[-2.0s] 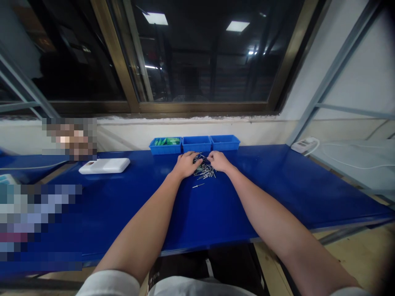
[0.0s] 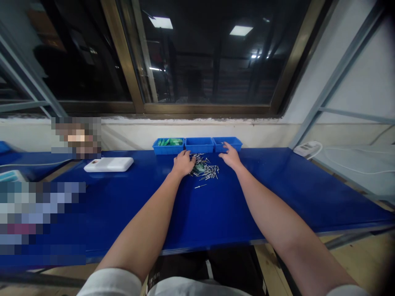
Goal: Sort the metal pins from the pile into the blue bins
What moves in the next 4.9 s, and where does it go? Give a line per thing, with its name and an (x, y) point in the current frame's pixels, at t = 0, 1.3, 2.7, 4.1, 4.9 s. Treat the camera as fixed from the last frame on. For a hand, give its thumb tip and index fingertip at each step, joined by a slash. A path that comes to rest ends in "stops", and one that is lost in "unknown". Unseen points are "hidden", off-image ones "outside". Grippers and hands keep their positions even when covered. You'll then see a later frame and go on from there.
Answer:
left hand: (195, 157)/(191, 151) (200, 157)/(201, 156) (201, 158)/(201, 154) (194, 159)/(193, 153) (200, 162)/(201, 157)
right hand: (221, 155)/(224, 142) (209, 155)/(210, 159) (213, 154)/(211, 156) (224, 152)/(228, 141) (209, 161)/(205, 159)

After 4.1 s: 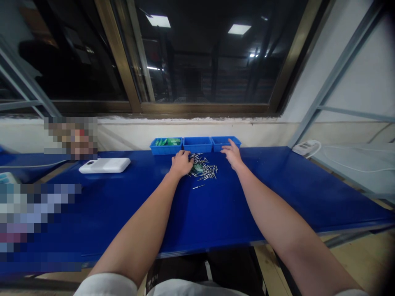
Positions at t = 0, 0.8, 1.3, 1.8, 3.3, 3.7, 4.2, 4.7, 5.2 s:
left hand: (193, 159)/(191, 153) (198, 161)/(199, 157) (200, 162)/(203, 158) (200, 158)/(201, 160) (193, 154)/(192, 155) (193, 157)/(193, 152) (202, 165)/(198, 157) (202, 162)/(203, 157) (202, 159)/(203, 161)
right hand: (223, 151)/(227, 140) (207, 161)/(204, 159) (205, 159)/(204, 161) (205, 158)/(205, 160) (221, 150)/(221, 143) (223, 149)/(225, 142) (212, 164)/(211, 165) (207, 159)/(207, 163) (204, 155)/(205, 161)

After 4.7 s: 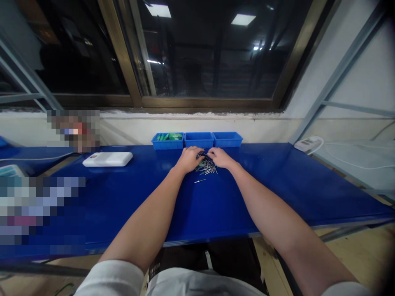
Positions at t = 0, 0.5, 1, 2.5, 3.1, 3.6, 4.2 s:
right hand: (208, 154)/(208, 158) (205, 150)/(206, 156) (206, 150)/(205, 150) (210, 150)/(212, 139) (212, 156)/(212, 157) (208, 158)/(210, 161) (207, 154)/(206, 154)

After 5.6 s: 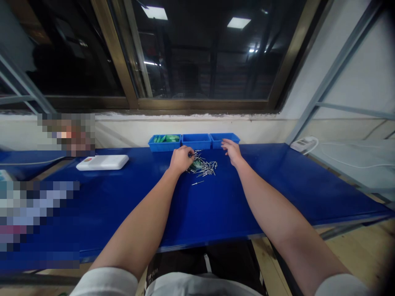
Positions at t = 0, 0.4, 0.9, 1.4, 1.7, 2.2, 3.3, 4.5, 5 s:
left hand: (192, 156)/(194, 155) (191, 156)/(193, 156) (193, 157)/(195, 157) (199, 159)/(201, 153) (200, 156)/(200, 155) (199, 154)/(200, 156) (201, 154)/(201, 151) (197, 153)/(193, 149) (199, 155)/(198, 154)
right hand: (223, 146)/(222, 140) (221, 148)/(220, 146) (204, 158)/(204, 158) (206, 155)/(206, 158) (204, 154)/(203, 157) (204, 154)/(203, 154) (207, 153)/(204, 152) (212, 161)/(212, 160) (206, 157)/(207, 158)

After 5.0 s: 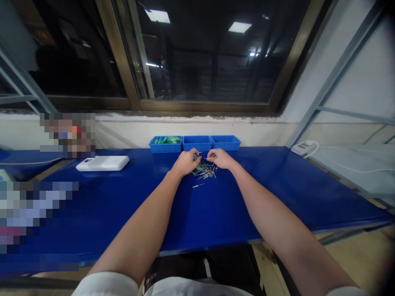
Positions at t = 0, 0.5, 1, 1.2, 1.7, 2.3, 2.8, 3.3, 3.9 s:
left hand: (200, 158)/(199, 156) (202, 158)/(203, 159) (201, 156)/(203, 158) (201, 156)/(202, 159) (202, 156)/(202, 160) (193, 153)/(193, 148) (194, 155)/(194, 151) (200, 161)/(196, 155) (201, 160)/(199, 155)
right hand: (207, 159)/(208, 160) (205, 159)/(203, 159) (204, 155)/(203, 153) (204, 156)/(204, 154) (205, 157)/(204, 154) (220, 152)/(220, 142) (207, 156)/(208, 140) (215, 163)/(213, 161) (213, 159)/(213, 159)

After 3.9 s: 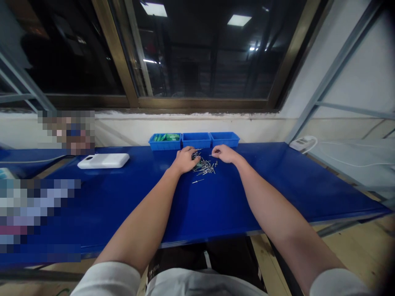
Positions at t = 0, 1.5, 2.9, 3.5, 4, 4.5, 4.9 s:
small metal pin: (210, 155) (202, 150) hidden hidden hidden hidden hidden
left hand: (200, 157)/(198, 152) (200, 151)/(201, 152) (206, 172)/(200, 151) (203, 157)/(201, 151) (200, 154)/(201, 156) (199, 149)/(200, 150) (196, 152)/(195, 148)
right hand: (213, 156)/(212, 156) (202, 149)/(204, 150) (211, 162)/(209, 161) (208, 152)/(207, 155) (204, 153)/(203, 154) (205, 151)/(204, 149) (205, 150)/(207, 138)

